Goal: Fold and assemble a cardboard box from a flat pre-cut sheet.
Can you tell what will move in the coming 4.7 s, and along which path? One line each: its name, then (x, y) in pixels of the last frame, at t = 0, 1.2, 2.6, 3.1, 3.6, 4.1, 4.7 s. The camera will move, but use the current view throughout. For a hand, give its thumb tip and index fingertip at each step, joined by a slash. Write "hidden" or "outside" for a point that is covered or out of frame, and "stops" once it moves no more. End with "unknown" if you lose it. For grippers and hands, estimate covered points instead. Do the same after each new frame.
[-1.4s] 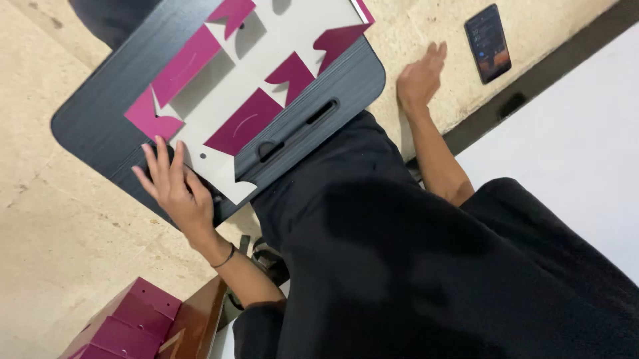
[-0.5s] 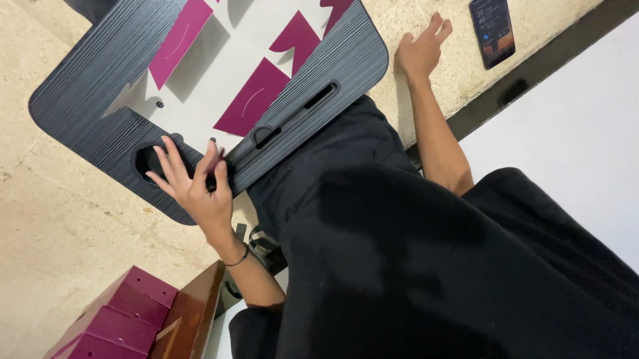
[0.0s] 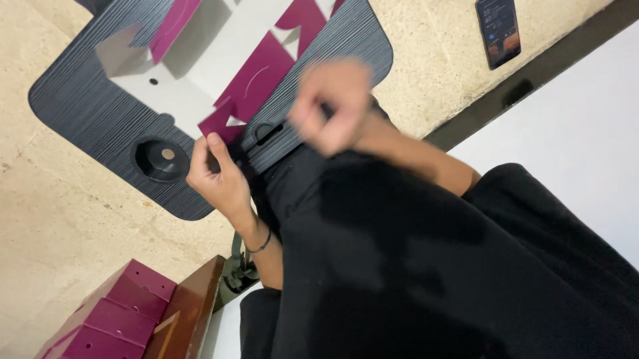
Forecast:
magenta cardboard box with white interior: (220, 55) (241, 63) (197, 104) (183, 121) (140, 126) (156, 135) (153, 149)
left hand: (212, 135)/(226, 134) (214, 137)/(236, 153) (249, 154)/(241, 146) (240, 141)/(240, 129) (190, 159)/(229, 143) (161, 198)/(168, 195) (167, 201)/(98, 183)
right hand: (285, 107)/(298, 111) (244, 126)/(254, 158) (269, 55)/(253, 49) (260, 20)/outside (273, 164)/(253, 126) (260, 71)/(271, 74) (277, 75)/(283, 52)

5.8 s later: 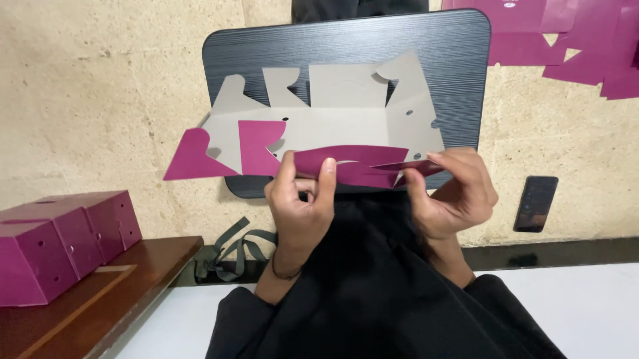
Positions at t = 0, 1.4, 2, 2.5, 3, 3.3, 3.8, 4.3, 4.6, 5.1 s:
magenta cardboard box with white interior: (324, 128) (289, 154) (323, 152) (328, 152) (333, 153) (349, 137) (332, 151) (349, 192) (344, 183) (386, 129)
left hand: (329, 161)/(322, 164) (263, 163)/(238, 137) (339, 165)/(312, 135) (345, 163)/(324, 136) (325, 172)/(340, 145) (385, 226)/(366, 149) (270, 194)/(294, 187) (256, 201)/(271, 202) (269, 236)/(277, 193) (283, 189)/(279, 145)
right hand: (403, 166)/(430, 155) (385, 148)/(378, 135) (379, 152)/(370, 149) (378, 162)/(371, 156) (373, 168)/(366, 165) (382, 165)/(380, 154) (505, 146)/(507, 144) (428, 219)/(446, 204) (417, 215)/(400, 191) (394, 190)/(418, 183)

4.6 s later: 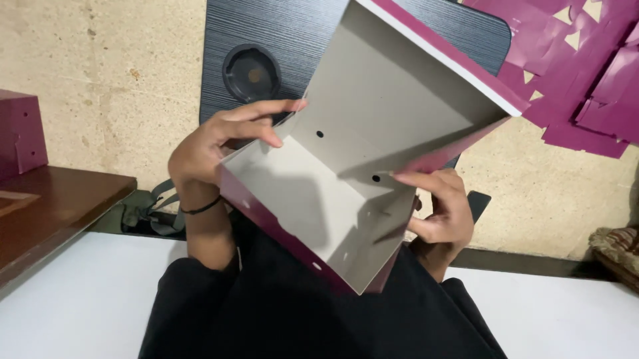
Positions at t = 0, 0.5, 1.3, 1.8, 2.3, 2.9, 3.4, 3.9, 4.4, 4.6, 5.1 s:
magenta cardboard box with white interior: (349, 155) (405, 110) (401, 124) (400, 121) (400, 125) (369, 126) (380, 127) (376, 126) (373, 127) (371, 129) (393, 135)
left hand: (258, 193)/(280, 147) (299, 143)/(305, 90) (349, 141)/(354, 96) (363, 143)/(343, 86) (360, 142)/(348, 86) (369, 152)/(347, 89) (365, 144)/(352, 93) (367, 150)/(353, 96) (368, 149)/(356, 97) (369, 150)/(356, 96) (384, 148)/(377, 117)
right hand: (403, 203)/(398, 177) (395, 174)/(417, 173) (443, 156)/(438, 163) (411, 148)/(441, 135) (415, 154)/(442, 150) (406, 153)/(410, 139) (399, 152)/(407, 145) (390, 152)/(399, 151) (385, 156)/(391, 155) (382, 154)/(390, 154) (463, 179)/(493, 202)

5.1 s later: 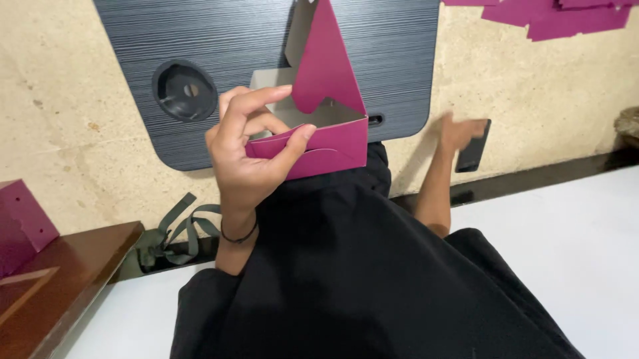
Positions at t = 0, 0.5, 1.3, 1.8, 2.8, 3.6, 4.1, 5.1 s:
magenta cardboard box with white interior: (312, 105) (313, 106) (311, 101) (318, 100) (318, 103) (261, 49) (281, 53) (295, 69)
left hand: (310, 121)/(284, 93) (313, 122)/(288, 94) (306, 115)/(268, 89) (230, 154)/(180, 136) (343, 144)/(332, 126) (325, 116)/(329, 107) (223, 110)/(209, 75) (240, 98)/(217, 77)
right hand: (452, 110)/(490, 122) (459, 126)/(487, 140) (334, 129)/(334, 106) (354, 105)/(358, 111) (475, 53)/(484, 35) (454, 137)/(483, 154) (486, 96)/(524, 108) (354, 82)/(368, 54)

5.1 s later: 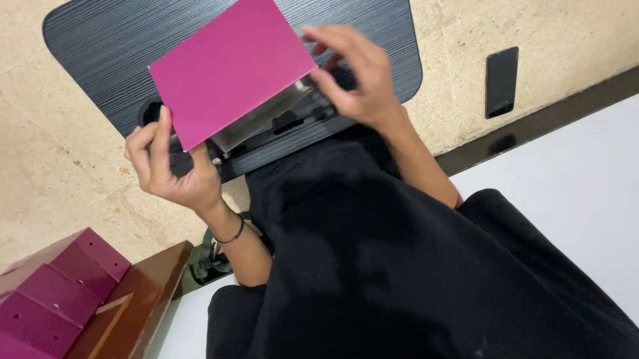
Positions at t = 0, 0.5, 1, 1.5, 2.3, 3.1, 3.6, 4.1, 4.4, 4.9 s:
magenta cardboard box with white interior: (235, 78) (233, 75) (233, 76) (233, 78) (211, 70) (213, 31) (220, 33) (197, 79) (204, 82) (203, 73)
left hand: (192, 124)/(162, 112) (199, 123)/(170, 116) (199, 122)/(166, 114) (138, 102)/(122, 83) (108, 66)/(88, 48) (145, 114)/(151, 88) (200, 103)/(180, 93) (183, 116)/(162, 116) (195, 110)/(175, 113) (221, 130)/(195, 98)
right hand: (311, 67)/(308, 34) (457, 78)/(490, 78) (461, 69)/(496, 75) (375, 4)/outside (276, 12)/outside outside (247, 98)/(246, 91) (254, 101)/(247, 104) (254, 101)/(247, 105) (250, 113)/(248, 118)

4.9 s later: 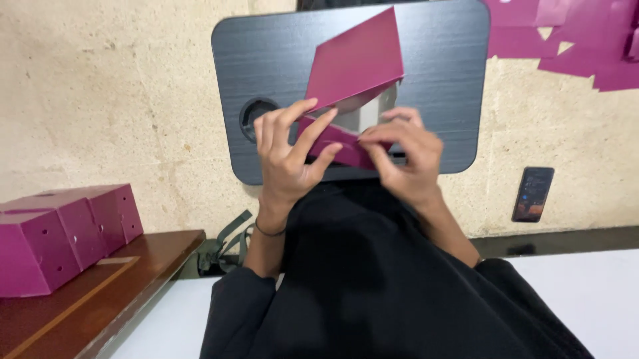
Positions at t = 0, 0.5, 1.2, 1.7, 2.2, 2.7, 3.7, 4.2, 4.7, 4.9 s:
magenta cardboard box with white interior: (351, 100) (356, 72) (354, 70) (358, 61) (362, 62) (367, 72) (372, 79) (373, 90) stops
left hand: (341, 142)/(334, 114) (314, 120)/(314, 94) (322, 92)/(285, 69) (318, 73)/(288, 60) (315, 78)/(287, 40) (317, 85)/(294, 47) (324, 102)/(308, 62) (313, 125)/(318, 91) (324, 130)/(312, 108) (315, 122)/(314, 110)
right hand: (362, 138)/(361, 141) (323, 154)/(319, 158) (404, 55)/(410, 28) (402, 17)/outside (416, 20)/(434, 1) (426, 49)/outside (424, 71)/(422, 23) (428, 107)/(429, 72) (434, 105)/(432, 71) (426, 95)/(421, 78)

